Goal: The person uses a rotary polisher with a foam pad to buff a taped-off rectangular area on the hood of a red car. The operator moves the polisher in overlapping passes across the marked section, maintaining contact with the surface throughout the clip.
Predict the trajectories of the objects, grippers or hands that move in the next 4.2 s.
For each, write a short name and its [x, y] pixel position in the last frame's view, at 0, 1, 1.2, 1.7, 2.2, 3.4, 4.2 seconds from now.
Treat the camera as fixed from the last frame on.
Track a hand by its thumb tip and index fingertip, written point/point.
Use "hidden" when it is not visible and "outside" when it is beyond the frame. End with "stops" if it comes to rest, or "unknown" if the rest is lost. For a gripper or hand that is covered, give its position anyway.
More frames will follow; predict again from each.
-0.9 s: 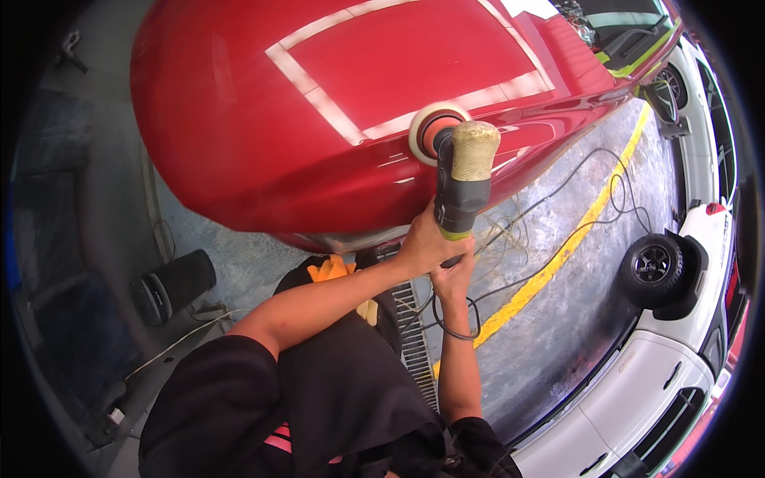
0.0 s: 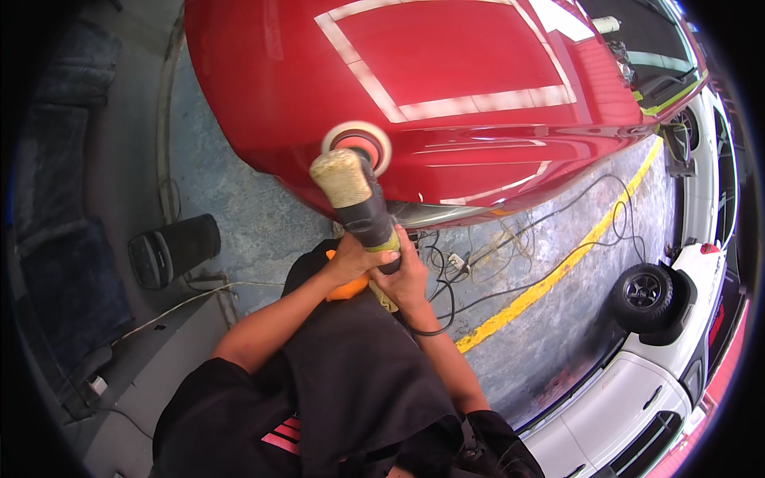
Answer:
rotary polisher with foam pad: [360, 197] [332, 212] [421, 224] [494, 222] [465, 228] [319, 230] [501, 183]
left hand: [394, 255]/[390, 224] [374, 270]/[374, 240] [427, 296]/[433, 272] [496, 286]/[494, 271] [475, 300]/[476, 270] [357, 288]/[363, 249] [484, 207]/[491, 206]
right hand: [371, 264]/[399, 223] [363, 285]/[382, 236] [398, 303]/[435, 265] [447, 305]/[483, 276] [443, 302]/[472, 273] [354, 294]/[373, 251] [476, 266]/[503, 225]

